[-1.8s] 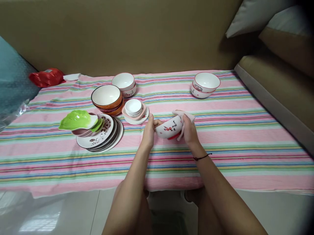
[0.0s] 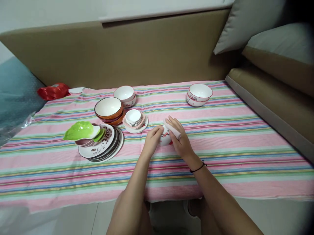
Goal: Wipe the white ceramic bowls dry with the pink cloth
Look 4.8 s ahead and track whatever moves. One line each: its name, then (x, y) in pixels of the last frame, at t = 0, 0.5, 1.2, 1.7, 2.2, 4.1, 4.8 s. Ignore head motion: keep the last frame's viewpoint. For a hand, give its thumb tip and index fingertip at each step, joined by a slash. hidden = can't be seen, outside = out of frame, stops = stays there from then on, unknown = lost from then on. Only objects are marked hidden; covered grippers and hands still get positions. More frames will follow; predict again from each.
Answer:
white ceramic bowl with red rim and cartoon print: (166, 135) (161, 131) (154, 129) (165, 135) (153, 131) (160, 138) (163, 135)
pink cloth: (174, 131) (170, 134) (163, 138) (177, 130) (161, 137) (169, 129) (173, 128)
left hand: (165, 127)/(166, 132) (158, 124)/(160, 126) (147, 123)/(148, 122) (163, 131)/(164, 135) (150, 131)/(152, 132) (149, 125)/(155, 138) (155, 127)/(151, 123)
right hand: (170, 130)/(166, 119) (166, 137)/(160, 125) (161, 143)/(153, 133) (174, 127)/(172, 119) (159, 139)/(160, 126) (165, 130)/(160, 121) (170, 127)/(168, 117)

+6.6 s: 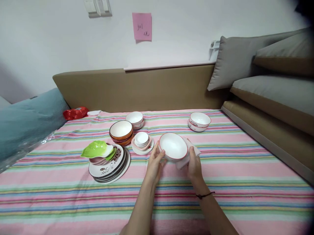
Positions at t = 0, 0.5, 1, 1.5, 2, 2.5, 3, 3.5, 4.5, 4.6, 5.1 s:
white ceramic bowl with red rim and cartoon print: (173, 148) (176, 148) (166, 144) (176, 151) (167, 147) (171, 149) (180, 159) (173, 157) (174, 169) stops
pink cloth: (188, 155) (188, 161) (185, 159) (186, 168) (183, 162) (188, 162) (193, 167) (189, 163) (180, 155) stops
left hand: (165, 149)/(159, 141) (173, 157)/(160, 139) (159, 149)/(154, 139) (168, 155)/(161, 142) (162, 151)/(153, 140) (162, 152)/(158, 142) (173, 163)/(168, 145) (159, 148)/(164, 143) (176, 159)/(165, 144) (174, 157)/(164, 143) (158, 147)/(161, 144)
right hand: (191, 146)/(187, 139) (193, 147)/(186, 143) (194, 146)/(184, 146) (188, 146)/(178, 148) (190, 148)/(183, 150) (194, 146)/(187, 147) (193, 143)/(183, 146) unknown

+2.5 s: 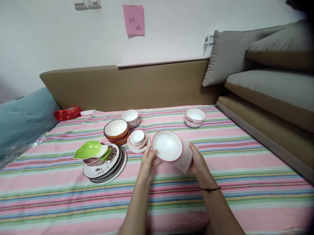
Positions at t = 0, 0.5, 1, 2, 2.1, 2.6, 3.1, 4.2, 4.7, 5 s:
white ceramic bowl with red rim and cartoon print: (167, 146) (176, 156) (169, 154) (170, 166) (170, 166) (169, 164) (174, 154) (174, 161) stops
pink cloth: (184, 158) (189, 163) (185, 159) (176, 152) (176, 153) (175, 152) (187, 153) (184, 146) (181, 149) (180, 147)
left hand: (158, 149)/(154, 140) (169, 160)/(164, 143) (155, 146)/(160, 141) (172, 156)/(161, 141) (170, 154)/(160, 141) (154, 145)/(157, 142) unknown

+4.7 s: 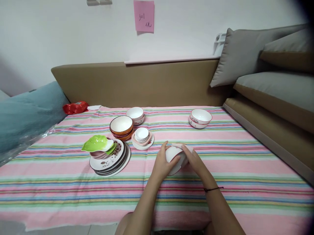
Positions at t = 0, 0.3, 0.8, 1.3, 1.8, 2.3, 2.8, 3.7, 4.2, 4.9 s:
white ceramic bowl with red rim and cartoon print: (175, 159) (175, 159) (170, 155) (174, 155) (175, 157) (173, 160) (176, 160) (176, 148) (166, 151) (163, 146)
pink cloth: (184, 148) (184, 146) (182, 154) (186, 147) (185, 148) (178, 153) (186, 147) (185, 168) (181, 167) (192, 151)
left hand: (179, 156)/(168, 141) (177, 156)/(166, 143) (178, 157)/(160, 138) (179, 161)/(162, 139) (181, 165)/(165, 139) (181, 164)/(164, 139) (174, 154)/(154, 138) (153, 141)/(164, 139) (150, 142)/(157, 139) (146, 142)/(162, 139)
right hand: (181, 145)/(175, 144) (185, 143)/(176, 143) (182, 150)/(172, 145) (183, 147)/(174, 143) (183, 145)/(173, 145) (177, 151)/(168, 150) (188, 142)/(179, 145) (182, 154)/(179, 155) (183, 146)/(177, 156) (194, 142)/(190, 143)

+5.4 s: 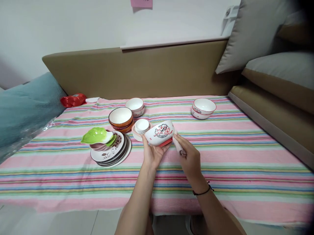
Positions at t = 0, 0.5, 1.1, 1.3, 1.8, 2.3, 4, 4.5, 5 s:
pink cloth: (179, 145) (177, 148) (175, 149) (177, 152) (183, 150) (187, 145) (189, 150) (170, 152) (170, 154)
left hand: (143, 133)/(159, 128) (143, 134)/(160, 128) (143, 135)/(160, 129) (141, 133)/(156, 126) (146, 133)/(159, 127) (148, 132)/(160, 128) (147, 132)/(152, 126) (150, 133)/(152, 131) (146, 132)/(150, 130)
right hand: (181, 150)/(173, 135) (180, 150)/(172, 139) (176, 150)/(167, 143) (178, 143)/(175, 141) (182, 142)/(180, 143) (187, 143)/(183, 134) (190, 142)/(189, 146) (172, 154)/(163, 145) (174, 154)/(163, 149)

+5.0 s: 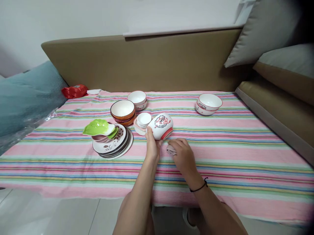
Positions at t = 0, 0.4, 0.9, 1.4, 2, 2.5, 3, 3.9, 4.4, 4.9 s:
white ceramic bowl with red rim and cartoon print: (161, 127) (164, 129) (164, 129) (172, 133) (176, 135) (169, 129) (164, 128) (170, 130) (169, 128) (184, 129)
pink cloth: (172, 149) (171, 145) (180, 139) (186, 140) (190, 140) (186, 145) (183, 146) (178, 150) (186, 139) (192, 144)
left hand: (148, 126)/(152, 124) (154, 127)/(155, 128) (154, 126)/(154, 127) (165, 129)/(160, 128) (167, 130)/(162, 128) (152, 124)/(162, 120) (149, 125)/(157, 119) (153, 124)/(163, 120) (154, 125)/(164, 121) (169, 131)/(161, 122)
right hand: (176, 149)/(165, 143) (167, 151)/(157, 149) (179, 141)/(173, 134) (189, 133)/(185, 126) (194, 131)/(190, 124) (187, 137)/(187, 136) (183, 139)/(181, 139) (180, 140)/(179, 138) (181, 139)/(186, 126) (199, 131)/(194, 128)

